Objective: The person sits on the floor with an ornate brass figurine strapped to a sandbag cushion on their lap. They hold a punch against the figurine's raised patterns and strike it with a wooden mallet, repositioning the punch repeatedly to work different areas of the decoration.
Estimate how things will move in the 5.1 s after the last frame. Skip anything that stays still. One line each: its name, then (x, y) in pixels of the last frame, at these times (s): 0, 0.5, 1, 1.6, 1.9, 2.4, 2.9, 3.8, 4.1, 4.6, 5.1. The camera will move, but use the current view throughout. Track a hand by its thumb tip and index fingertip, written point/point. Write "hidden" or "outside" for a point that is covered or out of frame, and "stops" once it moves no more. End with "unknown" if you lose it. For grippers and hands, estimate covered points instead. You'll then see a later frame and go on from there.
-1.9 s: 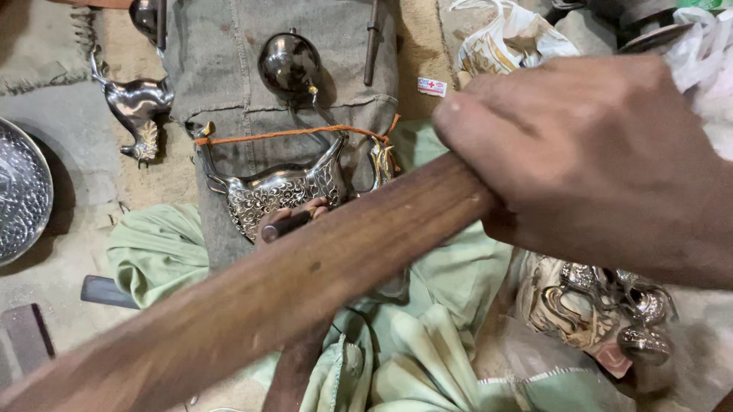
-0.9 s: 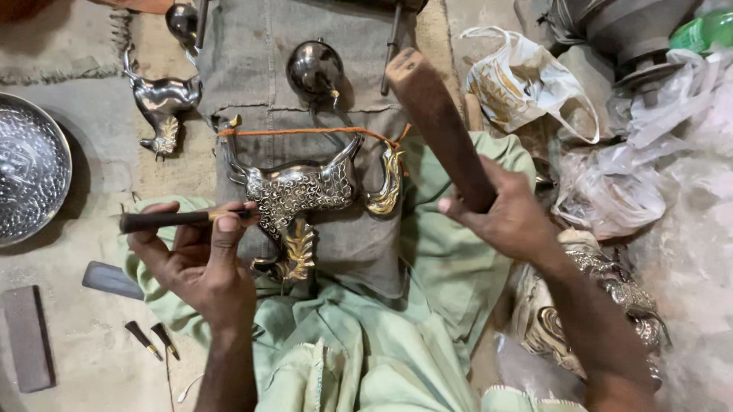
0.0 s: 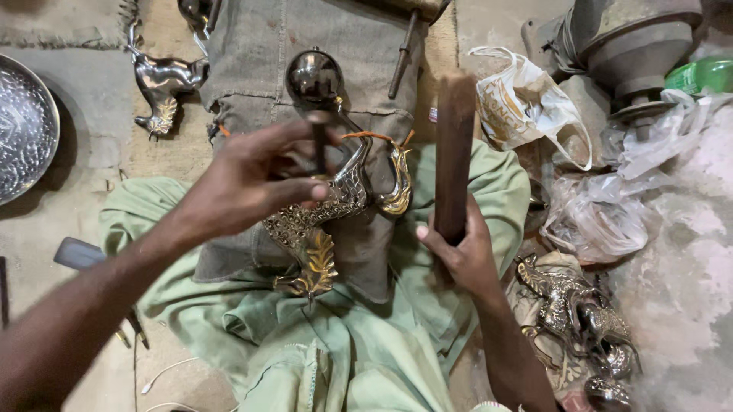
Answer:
wooden mallet stick: (452, 174) (485, 279) (490, 304) (494, 290) (526, 314) (508, 314) (512, 316) (535, 341) (511, 295) (498, 311) (573, 299)
dark metal punch with brass tip: (320, 149) (417, 219) (415, 229) (416, 219) (415, 219) (419, 224) (414, 224) (417, 227) (419, 220) (406, 218) (415, 204)
left hand: (319, 194)/(331, 140) (388, 221)/(447, 224) (382, 224)/(449, 233) (377, 217)/(444, 217) (381, 217)/(435, 219) (381, 214)/(434, 224) (380, 204)/(436, 224) (386, 219)/(426, 225) (388, 212)/(440, 224) (379, 206)/(423, 218) (388, 204)/(439, 208)
right hand: (418, 230)/(441, 198) (443, 308)/(468, 293) (449, 311)/(487, 298) (454, 315)/(486, 302) (460, 315)/(488, 305) (456, 318)/(476, 313) (456, 318)/(475, 316) (459, 326)/(488, 315) (462, 319)/(491, 313) (453, 320)/(494, 308) (482, 290)/(520, 282)

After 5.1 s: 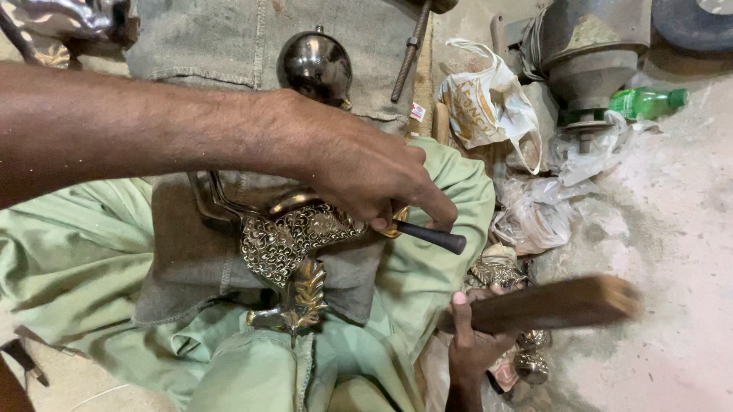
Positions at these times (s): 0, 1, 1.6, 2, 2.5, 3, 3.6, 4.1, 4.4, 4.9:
wooden mallet stick: (536, 307) (494, 290) (483, 289) (484, 284) (493, 281) (515, 304) (550, 318) (496, 277) (559, 320) (518, 295)
left hand: (396, 233)/(449, 238) (394, 238)/(453, 245) (386, 236)/(439, 241) (391, 234)/(433, 246) (389, 232)/(444, 231) (387, 223)/(425, 235) (387, 232)/(435, 229) (392, 232)/(450, 233) (388, 230)/(458, 238) (390, 233)/(459, 238)
right hand: (454, 296)/(488, 288) (449, 288)/(490, 286) (453, 291)/(477, 289) (461, 289)/(483, 288) (459, 284)/(492, 279) (459, 277)/(492, 284) (460, 278)/(497, 280) (463, 282)/(485, 289) stops

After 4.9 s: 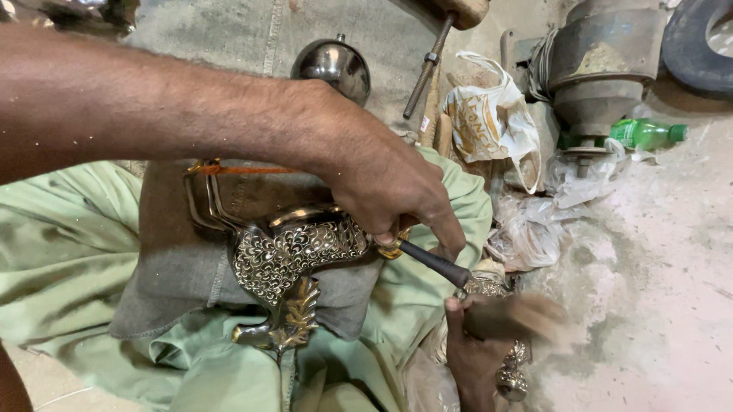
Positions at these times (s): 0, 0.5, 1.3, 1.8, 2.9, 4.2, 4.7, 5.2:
wooden mallet stick: (510, 318) (502, 313) (446, 154) (465, 112) (451, 140) (456, 152) (479, 163) (544, 140)
dark metal punch with brass tip: (431, 260) (429, 259) (352, 144) (341, 151) (354, 160) (349, 157) (340, 151) (357, 189)
left hand: (394, 257)/(463, 266) (387, 249)/(456, 261) (347, 191)/(362, 108) (337, 192)/(351, 117) (343, 201)/(363, 128) (337, 201)/(352, 128) (350, 197)/(350, 116) (340, 214)/(369, 165)
right hand: (455, 304)/(481, 306) (442, 301)/(478, 297) (460, 214)/(476, 173) (532, 165)/(532, 123) (508, 189)/(521, 146) (501, 206)/(518, 175) (524, 217)/(538, 169) (515, 177)/(552, 151)

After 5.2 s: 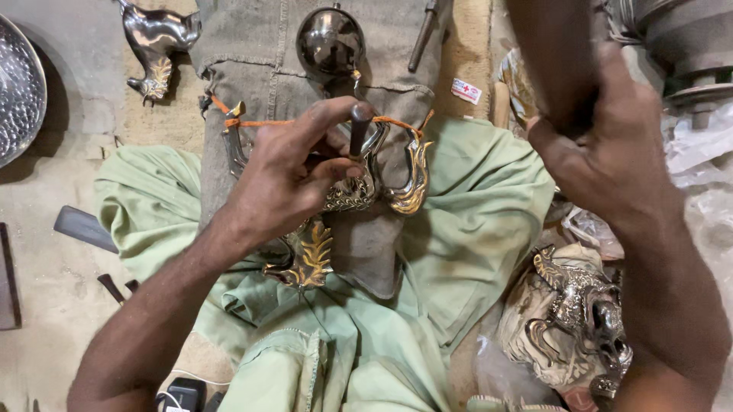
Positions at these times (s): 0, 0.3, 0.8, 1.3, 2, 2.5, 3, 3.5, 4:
wooden mallet stick: (559, 57) (474, 86) (473, 84) (469, 61) (437, 64) (424, 91) (463, 67) (468, 92) (575, 70)
left hand: (350, 165)/(362, 110) (347, 160)/(353, 106) (358, 168)/(369, 95) (358, 169)/(368, 99) (362, 170)/(369, 100) (361, 169)/(369, 110) (354, 167)/(365, 106) (358, 175)/(368, 112) (363, 170)/(367, 103)
right hand: (534, 108)/(571, 67) (560, 102)/(566, 72) (554, 120)/(558, 75) (524, 104)/(538, 69) (505, 127)/(518, 66) (501, 127)/(508, 71) (499, 131)/(512, 67) (534, 134)/(542, 112) (553, 134)/(582, 73)

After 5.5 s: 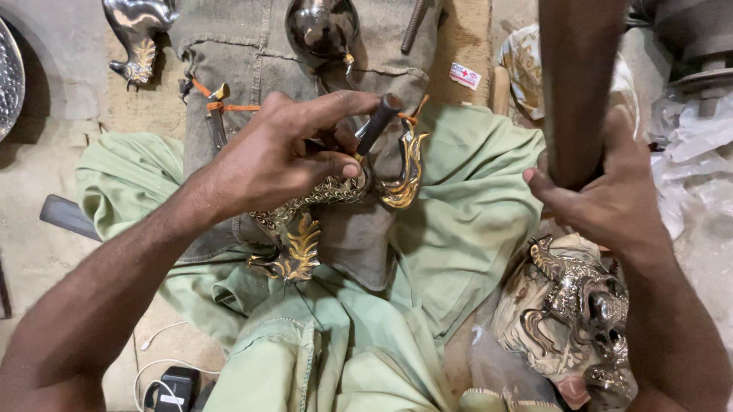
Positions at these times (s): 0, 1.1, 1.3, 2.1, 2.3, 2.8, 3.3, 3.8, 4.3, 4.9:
wooden mallet stick: (578, 86) (508, 139) (494, 176) (523, 282) (505, 269) (574, 284) (516, 265) (556, 297) (531, 286) (562, 253)
dark metal punch with brass tip: (376, 128) (384, 132) (377, 119) (436, 211) (434, 208) (431, 201) (431, 205) (433, 209) (430, 213) (469, 81)
left hand: (356, 167)/(384, 99) (354, 163)/(388, 104) (364, 155)/(397, 90) (391, 198)/(470, 203) (390, 192)/(458, 199) (384, 205)/(454, 189) (385, 194)/(451, 194) (385, 194)/(458, 199) (386, 203)/(456, 207) (425, 127)/(499, 39)
right hand: (537, 177)/(564, 126) (536, 205)/(562, 150) (530, 233)/(555, 187) (463, 300)/(510, 284) (458, 300)/(498, 283) (484, 297)/(523, 284) (476, 299)/(514, 291) (469, 301)/(514, 290) (470, 303)/(509, 293) (479, 284)/(521, 270)

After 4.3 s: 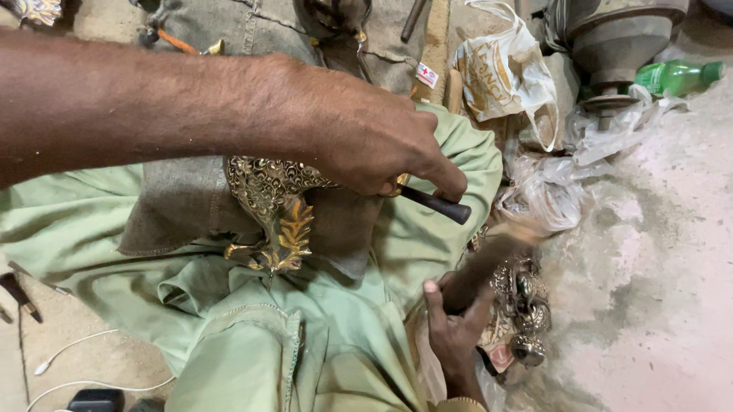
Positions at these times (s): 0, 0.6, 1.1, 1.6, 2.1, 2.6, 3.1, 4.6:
wooden mallet stick: (487, 269) (511, 239) (463, 138) (421, 167) (421, 137) (448, 85) (415, 126) (469, 86)
dark metal punch with brass tip: (429, 201) (506, 78) (377, 147) (374, 146) (371, 145) (368, 144) (366, 155) (376, 118)
left hand: (386, 191)/(453, 196) (454, 118)/(541, 43) (362, 177)/(386, 126) (331, 178)/(349, 163) (356, 172)/(364, 151) (353, 169)/(359, 149) (346, 167)/(375, 122) (355, 158)/(379, 89)
right hand: (435, 287)/(467, 276) (442, 269)/(475, 256) (477, 192)/(522, 149) (505, 177)/(533, 137) (501, 171)/(521, 148) (489, 162)/(526, 115) (506, 175)/(520, 127) (497, 137)/(539, 103)

